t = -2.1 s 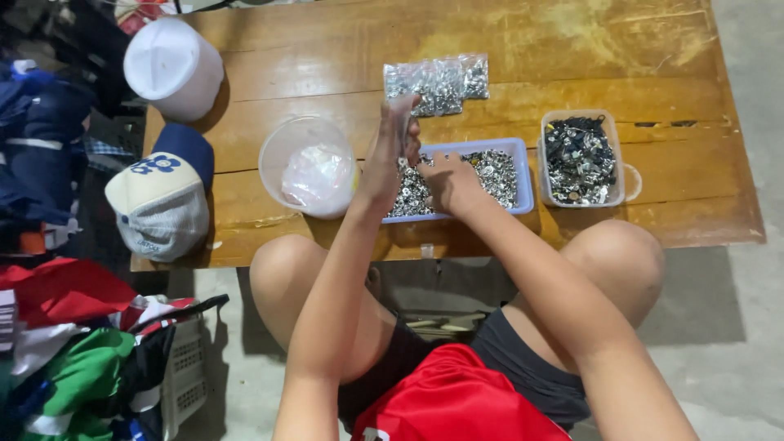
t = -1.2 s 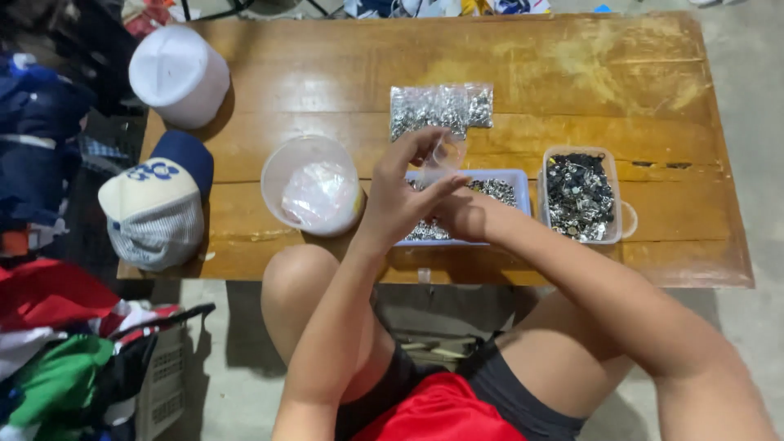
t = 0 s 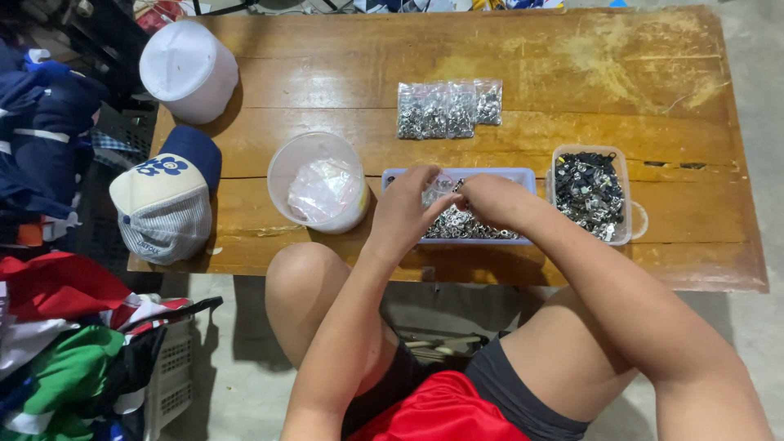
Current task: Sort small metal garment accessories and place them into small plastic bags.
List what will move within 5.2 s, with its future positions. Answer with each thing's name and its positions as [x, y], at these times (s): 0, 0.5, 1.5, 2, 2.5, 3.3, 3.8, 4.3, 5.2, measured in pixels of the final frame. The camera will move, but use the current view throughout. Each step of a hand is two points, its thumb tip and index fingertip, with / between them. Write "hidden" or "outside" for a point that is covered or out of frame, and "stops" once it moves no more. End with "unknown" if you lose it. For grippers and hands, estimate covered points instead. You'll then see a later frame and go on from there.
small clear zip bag: [441, 190] [437, 195] [449, 184] [444, 191] [458, 206] [464, 205] [463, 206] [460, 208] [455, 209]
left hand: [456, 198]/[439, 172] [452, 204]/[435, 178] [460, 196]/[445, 175] [460, 198]/[445, 175] [473, 215]/[461, 189] [479, 216]/[470, 184] [479, 215]/[469, 187] [477, 212]/[468, 187] [480, 207]/[451, 201]
right hand: [470, 208]/[469, 214] [470, 199]/[464, 202] [478, 188]/[471, 176] [475, 185]/[468, 174] [490, 176]/[482, 170] [484, 189]/[475, 181] [476, 197]/[467, 190] [473, 197]/[460, 189] [453, 234]/[450, 224]

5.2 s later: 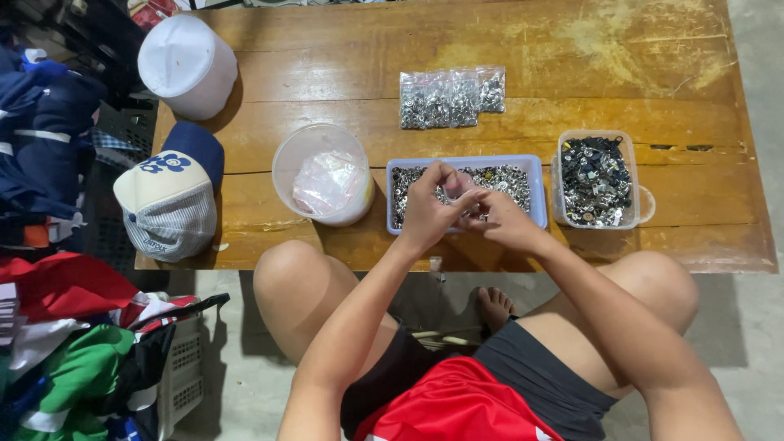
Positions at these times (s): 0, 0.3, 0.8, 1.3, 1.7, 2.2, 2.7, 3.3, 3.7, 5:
small clear zip bag: [458, 196] [471, 186] [462, 177] [461, 182] [485, 156] [482, 154] [481, 152] [423, 179] [411, 182] [401, 174]
blue tray of silver metal pieces: [466, 194] [466, 194] [466, 194] [466, 194] [466, 194] [466, 194] [466, 194] [466, 194] [466, 194] [462, 213]
left hand: [483, 193]/[454, 188] [476, 191]/[457, 174] [461, 192]/[459, 186] [470, 205]/[460, 183] [471, 393]/[487, 379] [453, 402]/[487, 381] [483, 312]/[482, 309] [432, 174]/[452, 171] [398, 170]/[419, 149] [400, 162]/[409, 155]
right hand: [457, 222]/[453, 212] [455, 207]/[452, 184] [460, 204]/[457, 197] [470, 199]/[464, 193] [479, 185]/[476, 183] [478, 183]/[475, 181] [475, 184]/[473, 177] [458, 213]/[459, 200] [446, 210]/[446, 188] [444, 221]/[457, 193]

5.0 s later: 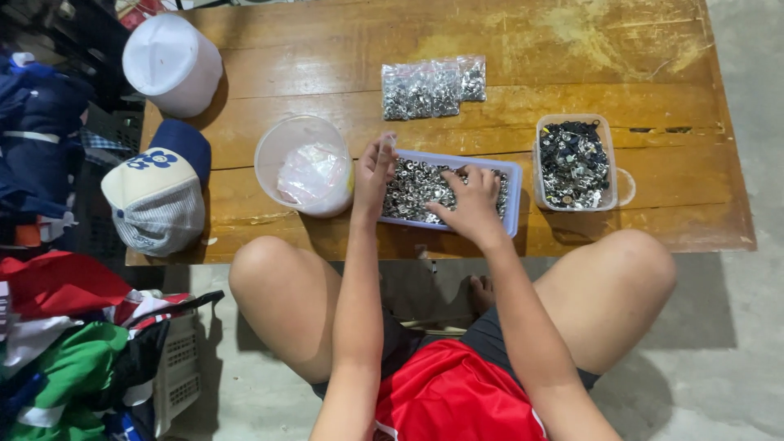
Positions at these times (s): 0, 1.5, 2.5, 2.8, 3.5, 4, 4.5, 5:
small clear zip bag: [386, 157] [397, 186] [426, 200] [428, 201] [435, 199] [435, 200] stops
blue tray of silver metal pieces: [446, 192] [444, 211] stops
left hand: [384, 144]/[394, 139] [403, 178]/[407, 163] [448, 213]/[428, 179] [446, 213]/[430, 177] [458, 211]/[441, 176] stops
right hand: [432, 205]/[445, 177] [441, 218]/[448, 191] [450, 189]/[442, 180] [454, 186]/[451, 173] [449, 184]/[444, 179] [449, 187]/[436, 180] [454, 190]/[435, 183] [461, 194]/[437, 188]

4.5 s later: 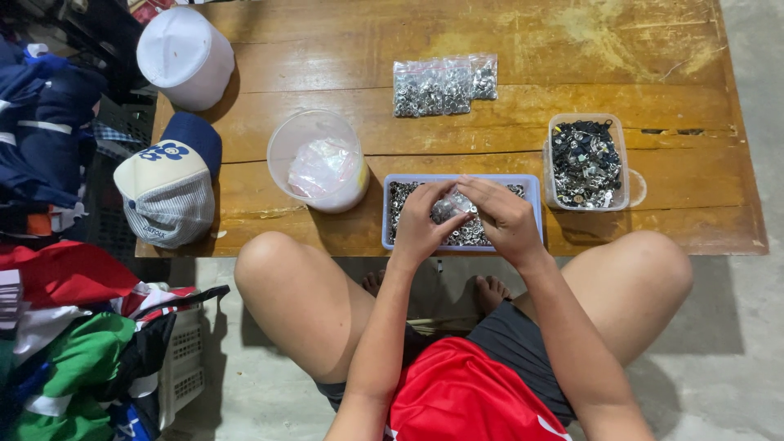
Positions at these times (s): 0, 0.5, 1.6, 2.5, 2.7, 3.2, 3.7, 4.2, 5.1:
small clear zip bag: [451, 205] [450, 209] [449, 208] [428, 204] [435, 200] [460, 186] [460, 187] [438, 191] [427, 195]
left hand: [474, 215]/[459, 181] [473, 217]/[459, 183] [472, 215]/[459, 183] [429, 194]/[425, 172] [415, 198]/[430, 166] [461, 205]/[452, 181] [462, 206]/[454, 190] [458, 200]/[452, 191] [453, 198]/[447, 191]
right hand: [472, 194]/[452, 187] [478, 198]/[453, 192] [475, 203]/[450, 203] [478, 206]/[469, 180] [452, 225]/[447, 194] [461, 210]/[466, 196] [463, 206]/[464, 195] [466, 209]/[471, 194] [465, 210]/[469, 188]

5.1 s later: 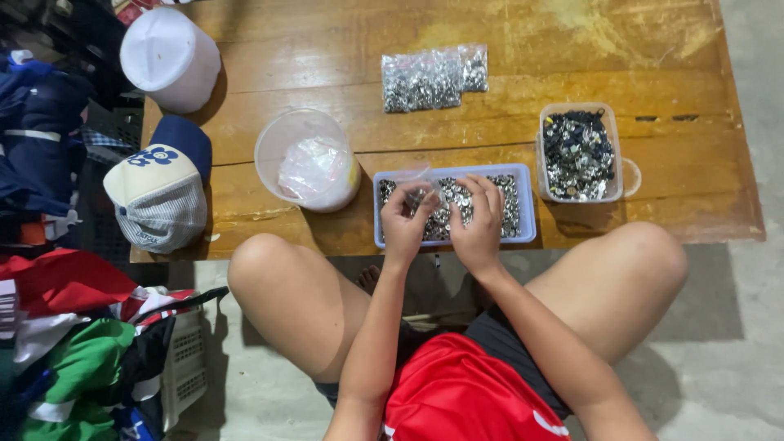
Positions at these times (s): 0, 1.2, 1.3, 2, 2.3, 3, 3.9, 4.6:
small clear zip bag: [414, 189] [429, 194] [429, 190] [430, 194] [436, 194] [443, 198] [445, 207] [424, 213]
left hand: [440, 191]/[434, 183] [443, 197]/[435, 164] [439, 193]/[435, 163] [449, 201]/[434, 166] [447, 200]/[440, 171] [461, 214]/[446, 177] [464, 217]/[451, 181] [399, 198]/[433, 182]
right hand: [455, 202]/[457, 180] [450, 216]/[445, 204] [448, 215]/[446, 207] [449, 204]/[447, 197] [452, 198]/[447, 191] [459, 191]/[456, 181] [450, 197]/[454, 185] [425, 233]/[431, 214]

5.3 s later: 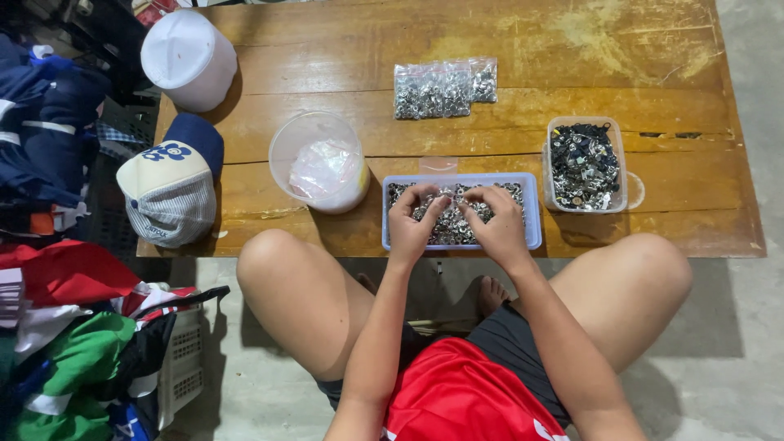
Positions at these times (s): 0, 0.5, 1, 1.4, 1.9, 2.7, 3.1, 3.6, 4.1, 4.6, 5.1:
small clear zip bag: [439, 184] [417, 195] [426, 198] [427, 200] [434, 199] [434, 200] [441, 201] [445, 201] [442, 206] [429, 202] [417, 199]
left hand: [446, 199]/[440, 189] [430, 194]/[429, 195] [430, 196]/[431, 172] [424, 195]/[437, 172] [452, 202]/[439, 171] [453, 202]/[433, 174] [464, 210]/[444, 178] [463, 210]/[446, 178] [463, 212]/[449, 180] [439, 200]/[439, 175] [395, 191]/[413, 163]
right hand: [458, 205]/[463, 195] [451, 225]/[455, 196] [458, 215]/[452, 207] [467, 203]/[461, 196] [462, 209]/[462, 194] [464, 201]/[456, 193] [485, 215]/[460, 180] [495, 213]/[466, 186] [464, 217]/[449, 194] [466, 208]/[463, 194] [455, 222]/[459, 198]

